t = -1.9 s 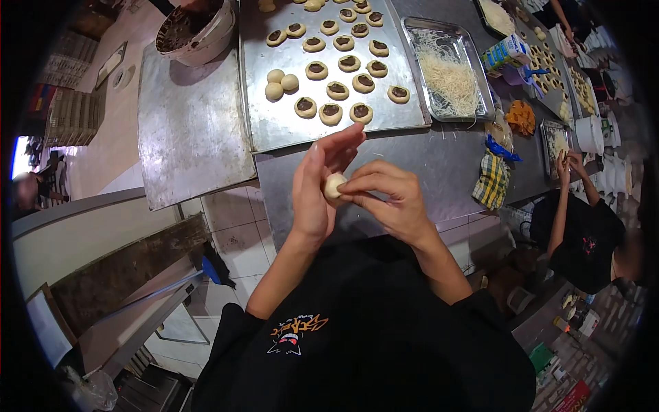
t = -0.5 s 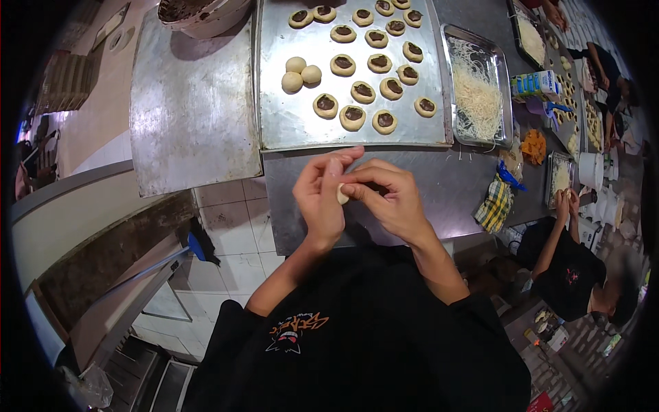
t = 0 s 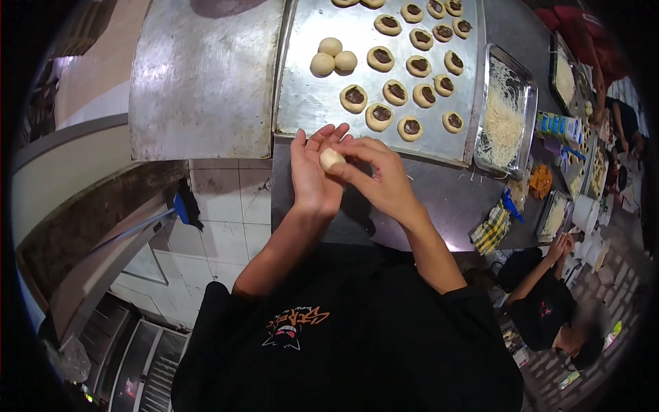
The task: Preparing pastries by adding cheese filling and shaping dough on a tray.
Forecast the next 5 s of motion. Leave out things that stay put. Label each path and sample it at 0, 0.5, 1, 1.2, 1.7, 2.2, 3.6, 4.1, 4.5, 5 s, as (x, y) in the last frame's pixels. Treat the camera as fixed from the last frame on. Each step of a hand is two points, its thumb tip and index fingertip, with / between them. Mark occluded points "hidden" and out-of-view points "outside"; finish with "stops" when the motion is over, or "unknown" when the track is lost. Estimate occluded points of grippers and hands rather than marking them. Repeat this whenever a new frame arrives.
round dough ball: (332, 160) (357, 41) (351, 45) stops
chocolate-filled dough piece: (353, 98) (353, 98) (353, 98) (353, 98) (352, 97) (391, 160) (463, 183) (489, 160) (504, 147) (513, 150)
left hand: (301, 130)/(333, 129) (271, 134)/(302, 127) (273, 136)/(303, 128) (290, 136)/(313, 130) (300, 158)/(315, 151) (360, 145)/(382, 145) (451, 173)/(455, 173) (477, 143)/(484, 152) (489, 128)/(495, 136) (505, 144)/(504, 134)
right hand: (339, 169)/(338, 151) (355, 38)/(364, 34) (411, 77)/(418, 71) (421, 125)/(423, 119) (364, 89)/(362, 87) (414, 155)/(402, 151) (489, 147)/(491, 142) (519, 148)/(518, 142) (521, 157)/(518, 149) (511, 150)/(512, 146)

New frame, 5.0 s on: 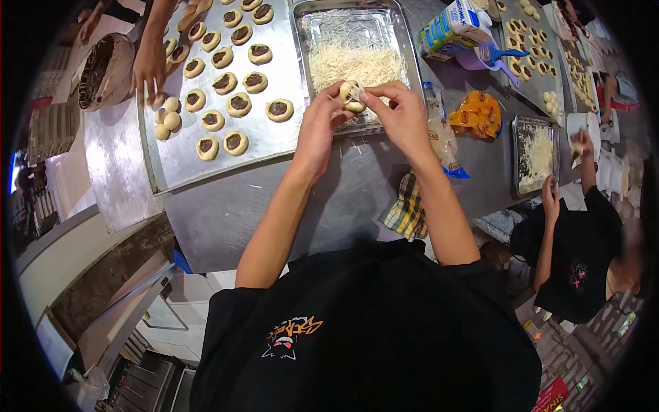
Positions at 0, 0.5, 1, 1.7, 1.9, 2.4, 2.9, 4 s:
chocolate-filled dough piece: (351, 96) (348, 98) (351, 97) (356, 104) (359, 122) (359, 145) (261, 202) (154, 262)
left hand: (338, 96)/(346, 85) (356, 104)/(351, 87) (350, 100)/(349, 89) (348, 111)/(350, 78) (351, 126)/(366, 77) (348, 145)/(345, 112) (258, 179)/(281, 162) (153, 220)/(179, 213)
right hand: (363, 97)/(368, 91) (364, 109)/(361, 95) (371, 94)/(360, 78) (364, 121)/(366, 105) (369, 131)/(371, 119) (365, 155)/(369, 133) (287, 210)/(287, 191) (183, 249)/(177, 238)

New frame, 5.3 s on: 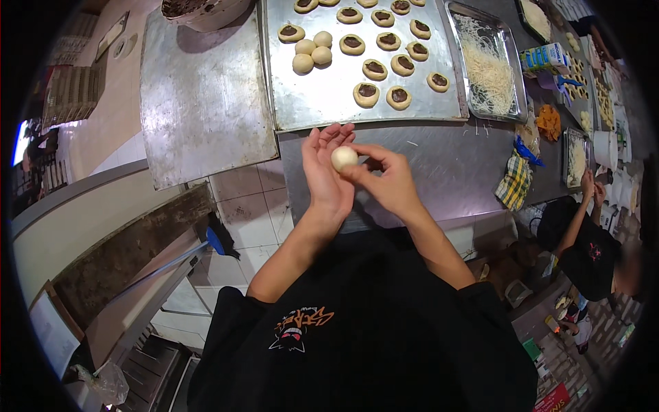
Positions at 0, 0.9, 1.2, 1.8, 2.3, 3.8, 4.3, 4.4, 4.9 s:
chocolate-filled dough piece: (344, 159) (292, 54) stops
chocolate-filled dough piece: (291, 33) (291, 33) (291, 33) outside (451, 120) (458, 98) (484, 86) (487, 87) (492, 94)
pinch of shredded cheese: hidden hidden hidden hidden hidden (474, 82) (491, 84) (494, 84) (496, 93)
left hand: (319, 130)/(336, 127) (286, 48)/(280, 49) (279, 42)/(278, 46) (292, 3)/(298, 0) (437, 105)/(446, 107) (445, 88)/(457, 89) (479, 80)/(480, 78) (484, 82)/(483, 77) (503, 104)/(496, 80)
right hand: (353, 165)/(348, 154) (448, 171)/(431, 172) (449, 174)/(432, 173) (486, 123)/(493, 115) (466, 83)/(472, 79) (476, 83)/(476, 73) (499, 88)/(498, 83) stops

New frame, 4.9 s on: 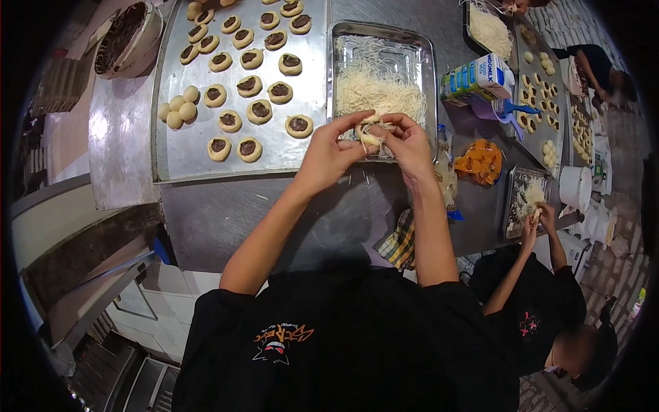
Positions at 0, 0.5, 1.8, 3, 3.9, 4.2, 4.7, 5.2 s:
chocolate-filled dough piece: (370, 132) (356, 123) (295, 185) (147, 209) (180, 83) (189, 87) (181, 88) (181, 88)
chocolate-filled dough piece: (218, 148) (218, 148) (218, 148) (218, 148) (218, 148) (218, 148) (221, 149) (221, 170)
left hand: (371, 146)/(372, 114) (351, 126)/(353, 94) (275, 146)/(310, 142) (137, 172)/(164, 170) (137, 160)/(163, 144) (142, 167)/(161, 153) (224, 147)/(223, 135) (206, 161)/(232, 156)
right hand: (373, 129)/(378, 118) (365, 136)/(370, 121) (309, 184)/(310, 168) (167, 209)/(160, 199) (189, 87)/(200, 66) (200, 84)/(208, 65) (299, 164)/(307, 153) (385, 131)/(399, 123)

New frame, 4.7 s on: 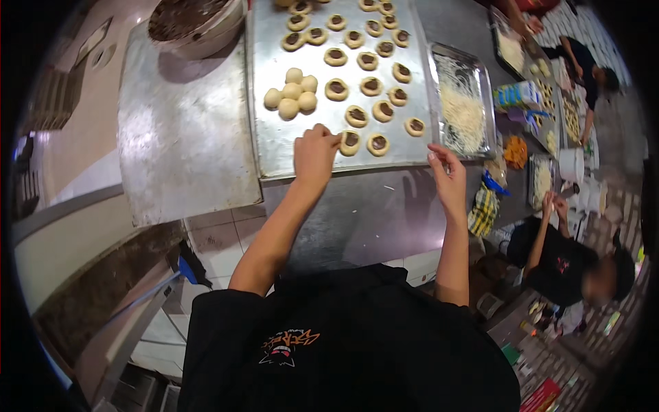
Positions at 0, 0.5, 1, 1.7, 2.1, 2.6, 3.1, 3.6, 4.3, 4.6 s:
chocolate-filled dough piece: (349, 142) (408, 158) (461, 138) (473, 133) (476, 133) (485, 146) (497, 150) (497, 186) (363, 246) (329, 239)
left hand: (337, 142)/(334, 130) (371, 150)/(385, 148) (430, 128)/(441, 129) (469, 144)/(460, 122) (465, 134)/(458, 125) (466, 148)/(472, 122) (475, 149)/(468, 134) (477, 166)/(477, 152) (352, 191)/(377, 185) (317, 182)/(337, 180)
right hand: (431, 156)/(430, 147) (460, 131)/(469, 125) (469, 130)/(471, 127) (467, 132)/(467, 130) (466, 145)/(466, 135) (472, 151)/(475, 140) (482, 155)/(485, 142) (473, 183)/(478, 169) (363, 225)/(364, 212) (344, 223)/(340, 211)

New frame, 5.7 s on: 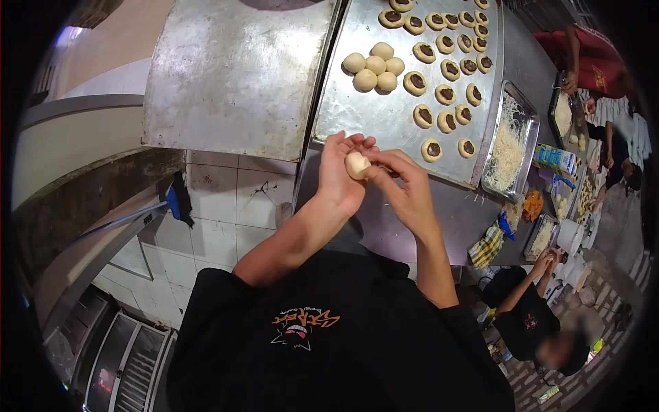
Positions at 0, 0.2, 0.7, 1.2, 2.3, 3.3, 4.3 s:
chocolate-filled dough piece: (357, 165) (369, 137) (368, 56) (364, 52) (377, 52) stops
chocolate-filled dough piece: (466, 148) (466, 148) (466, 148) (466, 148) (458, 143) (469, 182) (503, 175)
left hand: (339, 131)/(360, 138) (333, 117)/(358, 122) (294, 112)/(313, 114) (328, 120)/(345, 128) (386, 152)/(396, 158) (465, 168)/(466, 166) (501, 178)/(500, 165)
right hand: (365, 177)/(370, 159) (374, 146)/(375, 127) (361, 51)/(360, 50) (368, 48)/(362, 38) (464, 150)/(462, 147) (504, 171)/(509, 166) (505, 181)/(508, 178)

